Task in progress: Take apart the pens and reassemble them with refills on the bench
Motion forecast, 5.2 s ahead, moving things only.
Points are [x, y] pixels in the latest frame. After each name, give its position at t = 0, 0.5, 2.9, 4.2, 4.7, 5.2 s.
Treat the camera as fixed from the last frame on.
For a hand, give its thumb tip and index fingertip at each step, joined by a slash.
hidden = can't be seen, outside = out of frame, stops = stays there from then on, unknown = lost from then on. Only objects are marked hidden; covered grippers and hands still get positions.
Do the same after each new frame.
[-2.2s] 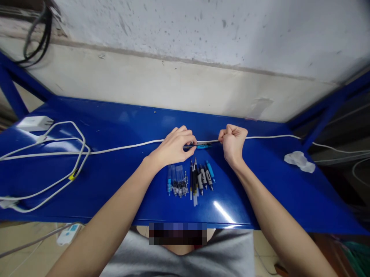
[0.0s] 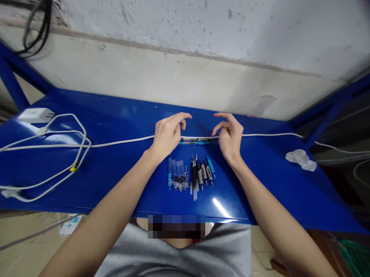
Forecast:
left hand: [176, 124]/[192, 119] [170, 123]/[176, 121] unknown
right hand: [223, 132]/[214, 116] [227, 128]/[222, 121] [233, 116]/[193, 151] [205, 132]/[207, 106] [203, 135]/[204, 104] [204, 138]/[203, 110]

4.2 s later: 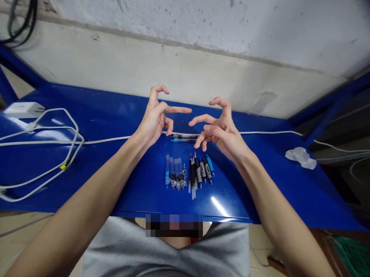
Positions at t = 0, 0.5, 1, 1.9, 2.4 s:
left hand: [173, 103]/[169, 96] [173, 102]/[171, 98] [172, 103]/[167, 98] [166, 109]/[147, 115] [165, 111]/[146, 114]
right hand: [205, 127]/[206, 100] [202, 131]/[204, 98] [203, 134]/[202, 104] [207, 128]/[213, 102] [218, 129]/[213, 118]

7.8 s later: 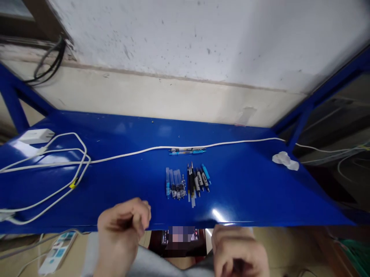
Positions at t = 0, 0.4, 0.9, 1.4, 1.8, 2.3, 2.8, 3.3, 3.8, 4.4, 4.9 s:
clear pen barrel with blue clip: [168, 183] [168, 183] [165, 179] hidden hidden hidden [179, 142] hidden hidden hidden hidden
black ink refill: hidden hidden hidden [190, 140] [205, 125] [203, 127] [197, 135] [190, 140] [182, 134] [186, 139] [185, 139]
left hand: [141, 224]/[140, 234] [165, 170]/[162, 176] [164, 170]/[163, 168] [171, 150]/[178, 143] [191, 139]/[199, 140] [194, 140]/[199, 144] [191, 139]/[193, 138] [187, 142]/[192, 140] [176, 135]/[180, 140] [181, 139]/[185, 143] [180, 138]/[184, 142]
right hand: [221, 267]/outside [195, 193]/[190, 160] [184, 205]/[178, 158] [182, 158]/[201, 109] [194, 137]/[225, 105] [194, 140]/[210, 114] [208, 132]/[209, 124] [195, 139]/[195, 136] [186, 177]/[187, 170] [184, 188]/[184, 181] [193, 155]/[191, 152]

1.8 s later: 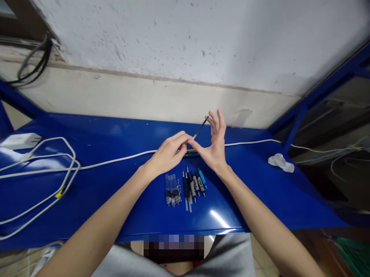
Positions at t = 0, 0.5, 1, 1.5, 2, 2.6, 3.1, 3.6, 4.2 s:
black ink refill: [200, 129] [198, 131] [193, 139] [186, 144] [178, 137] [181, 143] [181, 143] [182, 145] [185, 146]
small metal spring: hidden hidden hidden hidden hidden hidden [186, 156] [187, 147] [189, 146]
left hand: [186, 143]/[194, 144] [190, 145]/[194, 148] [187, 143]/[189, 142] [182, 145]/[187, 144] [171, 139]/[176, 143] [177, 143]/[180, 147] [175, 142]/[180, 145] [178, 146]/[180, 150] [180, 146]/[180, 152]
right hand: [189, 141]/[221, 109] [189, 144]/[205, 118] [204, 136]/[205, 128] [190, 143]/[191, 140] [182, 182]/[182, 175] [180, 193]/[180, 186] [188, 160]/[187, 157] [188, 149]/[188, 149] [189, 146]/[190, 147]

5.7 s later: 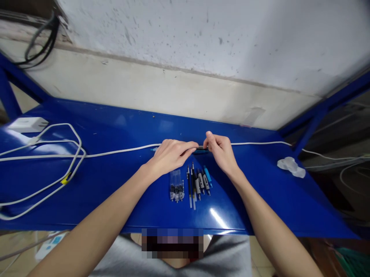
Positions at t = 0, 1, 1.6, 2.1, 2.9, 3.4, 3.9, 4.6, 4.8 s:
blue pen grip with tip: [208, 175] [214, 168] [206, 133] [196, 143] [197, 143] hidden hidden [197, 143] [198, 147]
left hand: [193, 149]/[199, 147] [191, 147]/[192, 151] [190, 146]/[190, 151] [188, 145]/[186, 150] [189, 144]/[189, 147] [187, 151]/[207, 129] [197, 153]/[213, 128] [192, 146]/[191, 144] [193, 146]/[192, 148]
right hand: [207, 132]/[205, 150] [216, 181]/[212, 160] [208, 135]/[200, 134] [199, 145]/[190, 143] [201, 144]/[193, 141] [190, 149]/[188, 152] [194, 145]/[190, 143] [199, 139]/[198, 142] [197, 141]/[200, 153]

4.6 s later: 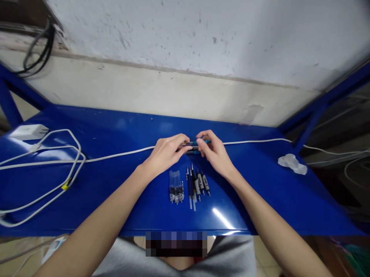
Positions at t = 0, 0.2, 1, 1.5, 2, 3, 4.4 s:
clear pen barrel with blue clip: [185, 144] [189, 148] [189, 151] [186, 156] [188, 152] hidden [175, 157]
blue pen grip with tip: [195, 144] [196, 148] [196, 151] [197, 154] hidden hidden hidden
left hand: [190, 147]/[189, 145] [192, 147]/[190, 149] [194, 152]/[189, 153] [190, 158]/[188, 157] [197, 151]/[202, 151] [204, 166]/[210, 163] [214, 174]/[205, 171]
right hand: [197, 140]/[196, 143] [195, 142]/[198, 154] [196, 144]/[199, 154] [217, 148]/[207, 128] [210, 152]/[201, 148] [203, 155]/[200, 143] [212, 156]/[205, 140]

